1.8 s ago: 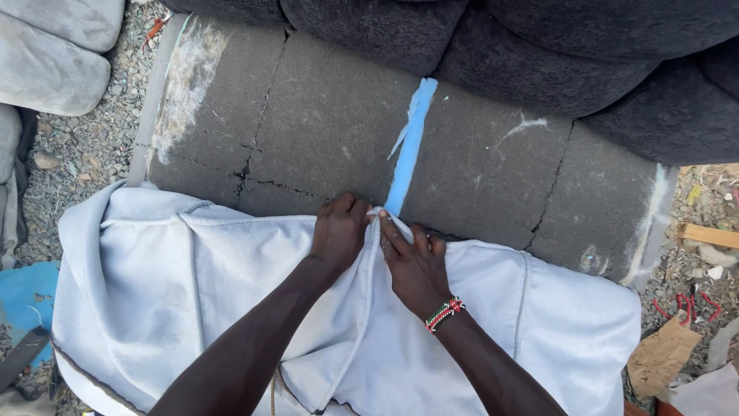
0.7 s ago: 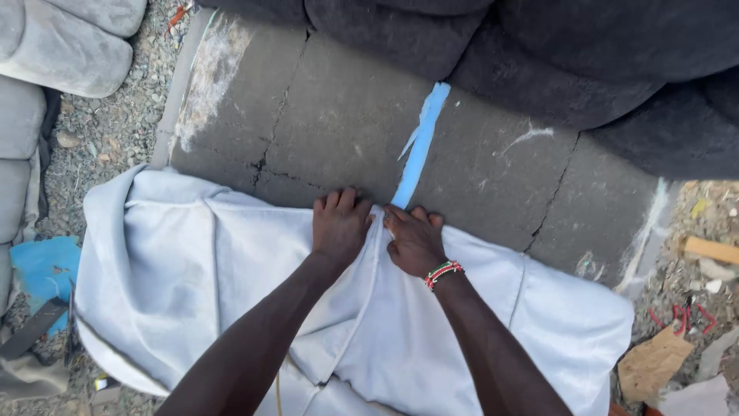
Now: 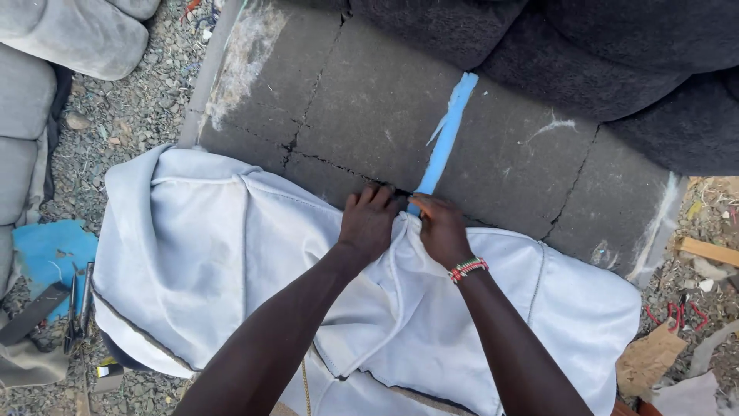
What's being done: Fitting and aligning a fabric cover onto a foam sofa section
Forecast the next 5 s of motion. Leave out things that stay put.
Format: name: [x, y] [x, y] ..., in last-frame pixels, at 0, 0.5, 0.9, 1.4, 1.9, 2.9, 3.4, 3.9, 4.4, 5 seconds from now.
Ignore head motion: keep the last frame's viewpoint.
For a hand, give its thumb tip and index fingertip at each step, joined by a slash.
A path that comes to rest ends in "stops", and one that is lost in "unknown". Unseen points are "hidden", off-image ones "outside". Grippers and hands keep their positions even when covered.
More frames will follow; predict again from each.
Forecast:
dark grey sofa cover with white lining: [375, 306] [368, 303] [355, 303] [364, 290] [361, 290] [359, 284] [368, 277] [370, 271] [370, 270] [373, 289]
left hand: [390, 216]/[392, 207] [387, 223]/[392, 206] [395, 220]/[398, 204] [399, 189]/[401, 178] [395, 183]/[391, 191] [252, 216]/[266, 209] [299, 148]/[297, 138] [286, 154]/[283, 150] [302, 151]/[301, 145] [346, 159]/[347, 144]
right hand: [425, 216]/[409, 199] [410, 235]/[400, 191] [416, 238]/[413, 222] [420, 195]/[417, 183] [411, 205]/[415, 197] [412, 191]/[407, 193] stops

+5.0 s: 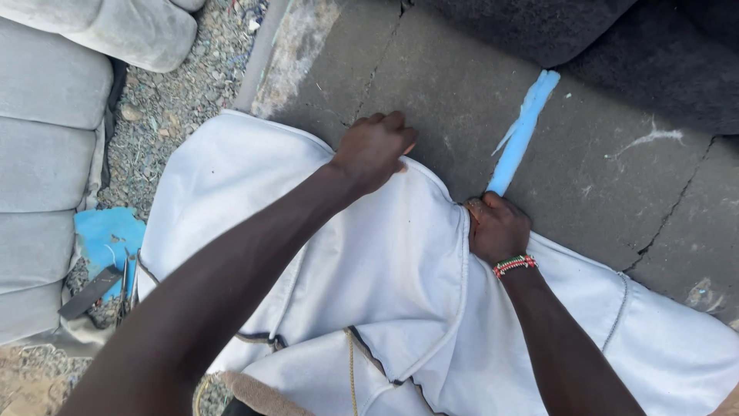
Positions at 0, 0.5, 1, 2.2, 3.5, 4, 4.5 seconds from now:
dark grey sofa cover with white lining: [421, 312] [405, 306] [403, 309] [393, 315] [388, 303] [396, 285] [390, 299]
left hand: [399, 167]/[401, 151] [353, 171]/[348, 164] [353, 205]/[362, 177] [394, 202]/[409, 182] [407, 208]/[406, 193] [321, 156]/[315, 141] [222, 149]/[223, 133]
right hand: [470, 210]/[465, 208] [365, 200]/[360, 173] [368, 217]/[368, 182] [411, 224]/[410, 195] [410, 229]/[435, 200] [428, 239]/[445, 208] [431, 241]/[448, 209]

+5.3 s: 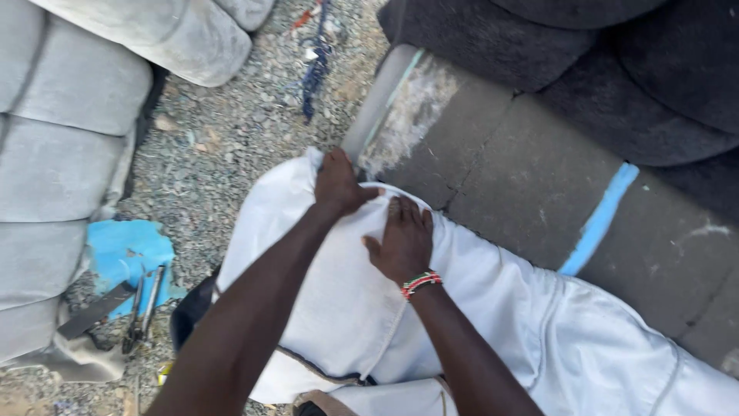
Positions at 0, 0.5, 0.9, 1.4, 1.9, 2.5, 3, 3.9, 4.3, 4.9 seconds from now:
dark grey sofa cover with white lining: [485, 347] [487, 323] [483, 327] [455, 308] [434, 294] [427, 296] [416, 307] [509, 370] [533, 375] [522, 384]
left hand: [384, 190]/[346, 163] [375, 184]/[358, 169] [360, 174]/[360, 156] [358, 162]/[353, 149] [349, 173]/[336, 167] [352, 170]/[346, 169] [341, 196]/[370, 176] [588, 307]/[600, 295] [572, 295]/[585, 284] [555, 308]/[558, 287]
right hand: [365, 239]/[395, 201] [372, 226]/[396, 190] [368, 236]/[368, 211] [346, 241]/[359, 192] [348, 236]/[360, 187] [346, 226]/[363, 176] [385, 239]/[420, 226] [605, 319]/[617, 302] [588, 321]/[598, 294] [561, 310]/[565, 300]

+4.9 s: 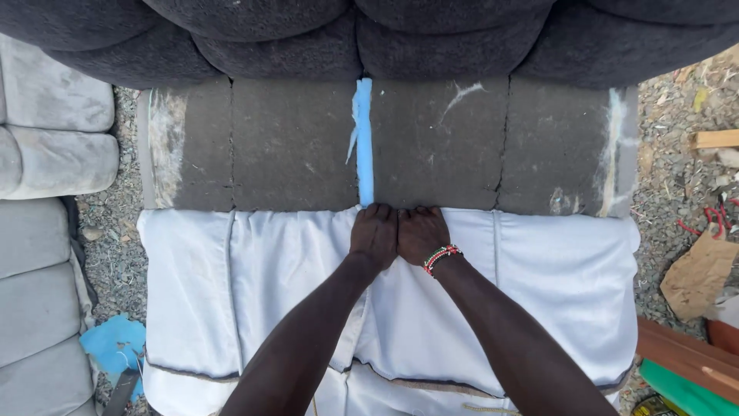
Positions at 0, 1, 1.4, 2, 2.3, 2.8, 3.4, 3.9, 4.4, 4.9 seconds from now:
dark grey sofa cover with white lining: [387, 318] [372, 312] [376, 309] [370, 318] [365, 313] [366, 319] [370, 324] [363, 305] [322, 290] [312, 268]
left hand: [397, 236]/[394, 215] [445, 214]/[447, 208] [447, 207]/[445, 200] [441, 235]/[437, 221] [449, 235]/[441, 215] outside/[276, 377] [267, 307]/[270, 279] [259, 386]/[234, 348] [180, 310]/[148, 293] [253, 345]/[241, 344]
right hand: [399, 235]/[405, 224] [458, 238]/[448, 224] [455, 236]/[451, 210] [449, 238]/[449, 224] [448, 233]/[447, 218] outside/[479, 368] [541, 270]/[549, 243] [467, 392]/[507, 355] [326, 311]/[374, 242] [343, 305]/[389, 238]

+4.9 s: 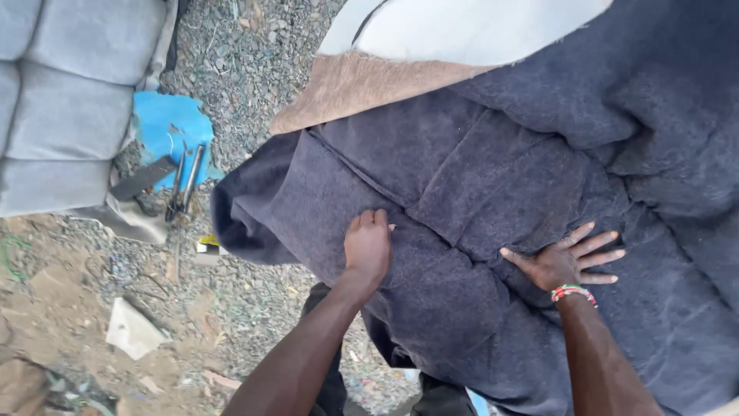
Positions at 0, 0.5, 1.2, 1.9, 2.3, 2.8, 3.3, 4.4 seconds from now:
dark grey sofa cover with white lining: [508, 202] [510, 194] [483, 201] [492, 186] [466, 160] [488, 128] [499, 132] [515, 202]
left hand: [391, 231]/[382, 224] [336, 174]/[307, 178] [310, 161]/[299, 161] [407, 6]/[398, 19] [413, 149]/[394, 102] [479, 96]/[474, 79] [461, 71]/[461, 65] [461, 92]/[450, 64]
right hand: [500, 253]/[601, 225] [504, 252]/[599, 222] [378, 213]/[387, 188] [402, 125]/[405, 102] [475, 18]/outside [486, 17]/outside [482, 13]/outside [483, 84]/[479, 72]

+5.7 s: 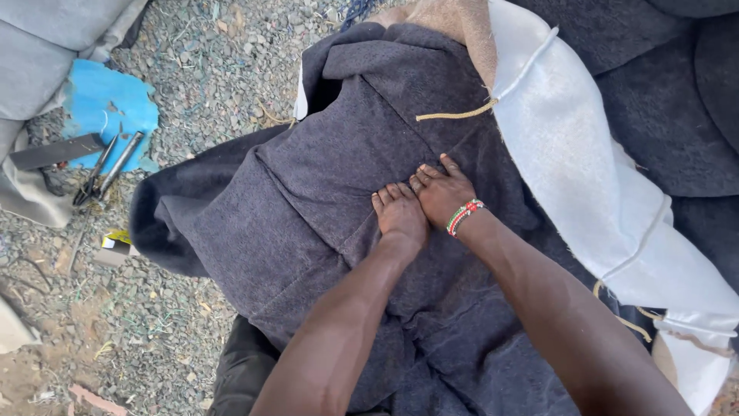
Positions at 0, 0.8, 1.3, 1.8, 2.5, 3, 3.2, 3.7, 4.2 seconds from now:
dark grey sofa cover with white lining: [445, 266] [439, 267] [437, 257] [445, 263] [438, 273] [437, 267] [438, 285] [436, 269] [429, 272]
left hand: [406, 207]/[397, 188] [417, 194]/[408, 192] [410, 189]/[410, 185] [421, 201]/[420, 192] [424, 210]/[414, 192] [405, 213]/[401, 207] [390, 238]/[389, 226] [392, 241]/[377, 216] [388, 246]/[375, 222]
right hand: [423, 196]/[410, 180] [435, 193]/[439, 198] [426, 165]/[427, 164] [435, 184]/[441, 187] [426, 186]/[431, 190] [420, 193]/[420, 191] [407, 219]/[400, 214] [385, 231]/[384, 217] [382, 232]/[378, 221]

